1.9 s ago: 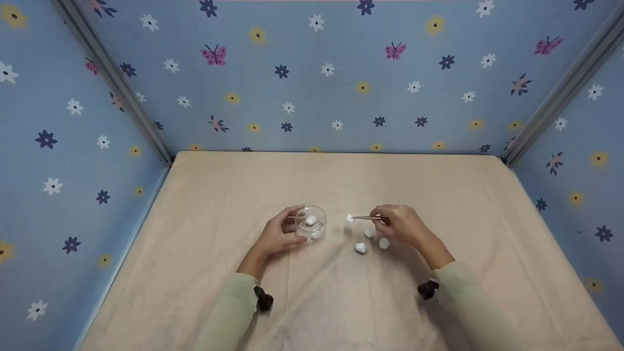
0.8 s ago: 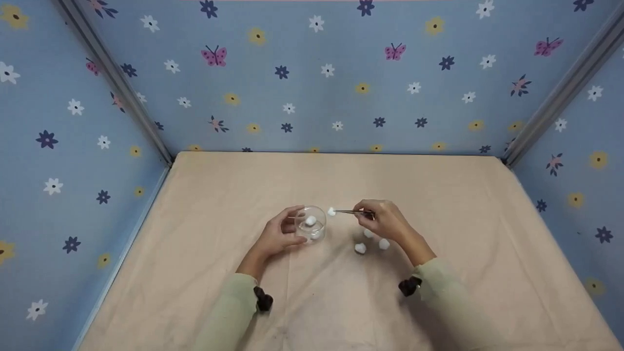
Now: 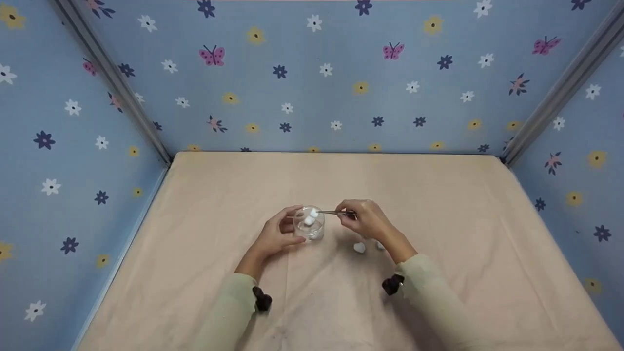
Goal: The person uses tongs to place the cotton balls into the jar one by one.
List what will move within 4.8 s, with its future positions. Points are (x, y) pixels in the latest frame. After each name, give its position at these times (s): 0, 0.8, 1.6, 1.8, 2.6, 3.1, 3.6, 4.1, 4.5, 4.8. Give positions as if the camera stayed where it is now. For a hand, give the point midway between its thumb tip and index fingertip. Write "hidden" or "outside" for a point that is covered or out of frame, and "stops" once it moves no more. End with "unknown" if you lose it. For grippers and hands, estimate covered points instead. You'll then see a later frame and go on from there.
metal tongs: (334, 213) (332, 215) (345, 213) (350, 213) (373, 215) (384, 220) (385, 227) stops
right hand: (331, 210) (328, 211) (341, 211) (346, 211) (368, 212) (380, 218) (380, 225) (381, 228) stops

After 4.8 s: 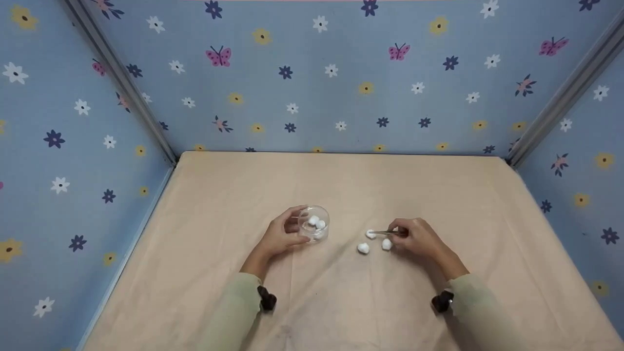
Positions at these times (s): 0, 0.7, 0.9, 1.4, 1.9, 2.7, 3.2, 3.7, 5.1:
metal tongs: (388, 232) (389, 226) (389, 223) (386, 218) (377, 214) (359, 211) (346, 211) (341, 212) (352, 216)
white cotton ball: (371, 234) (370, 228) (371, 223) (368, 217) (359, 213) (341, 211) (327, 212) (322, 214) (319, 217)
right hand: (384, 230) (382, 225) (384, 220) (382, 215) (372, 212) (354, 208) (341, 209) (335, 210) (348, 215)

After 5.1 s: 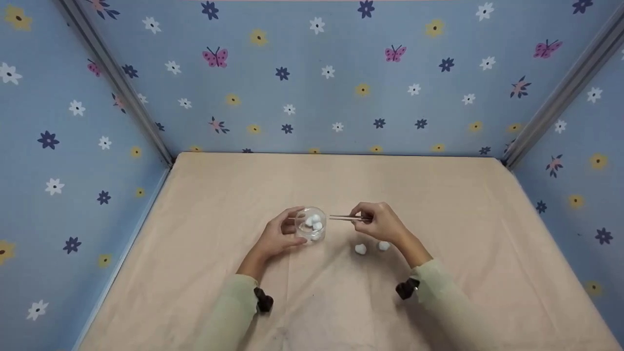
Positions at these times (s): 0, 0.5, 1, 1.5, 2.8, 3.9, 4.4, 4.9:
metal tongs: (349, 217) (359, 225) (370, 231) (378, 238) (381, 246) (380, 230) (379, 223) (371, 218)
white cotton ball: (360, 249) (360, 249) (360, 249) (360, 249) (359, 250) (360, 233) (358, 223) (352, 218)
right hand: (345, 216) (354, 222) (366, 228) (374, 236) (375, 244) (377, 228) (375, 221) (369, 216)

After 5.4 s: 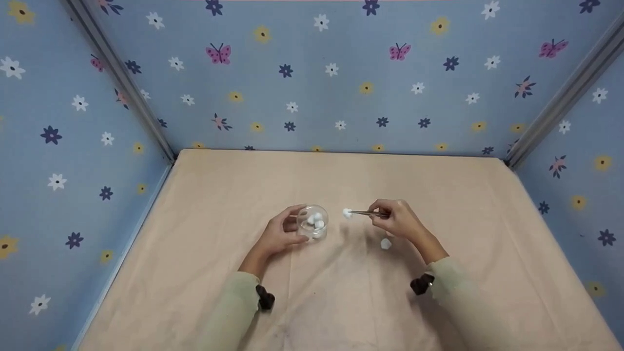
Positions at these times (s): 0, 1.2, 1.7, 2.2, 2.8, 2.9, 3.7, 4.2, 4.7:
metal tongs: (367, 213) (340, 213) (338, 214) (341, 214) (354, 217) (358, 216) (387, 216) (401, 212) (409, 216)
white cotton ball: (347, 213) (319, 214) stops
right hand: (363, 211) (337, 211) (336, 213) (338, 212) (351, 215) (354, 215) (383, 214) (398, 211) (405, 214)

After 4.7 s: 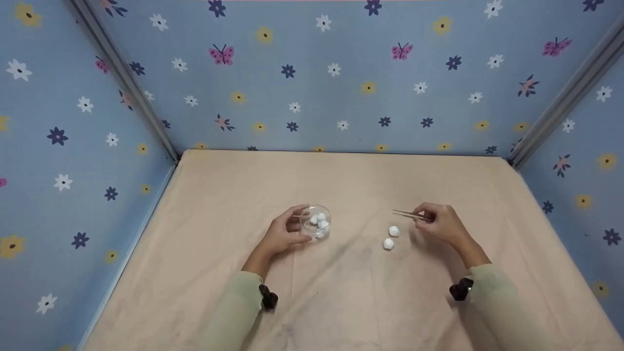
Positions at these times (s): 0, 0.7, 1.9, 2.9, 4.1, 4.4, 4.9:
metal tongs: (412, 215) (414, 230) (412, 228) (401, 216) (363, 209) (353, 209) (341, 211)
white cotton ball: (394, 231) (394, 231) (394, 228) (383, 217) (344, 211) (334, 210) (322, 214)
right hand: (408, 214) (409, 228) (407, 227) (397, 215) (359, 208) (350, 207) (337, 209)

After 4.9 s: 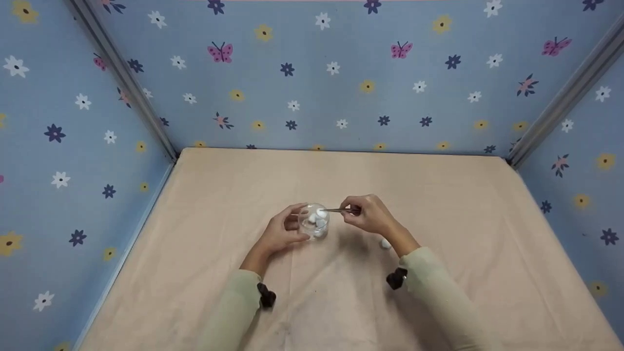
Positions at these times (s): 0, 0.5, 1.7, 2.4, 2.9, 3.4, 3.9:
metal tongs: (339, 210) (336, 211) (358, 218) (382, 229) (403, 233) (407, 240) (406, 243)
right hand: (336, 207) (334, 209) (355, 215) (379, 226) (398, 231) (402, 238) (399, 242)

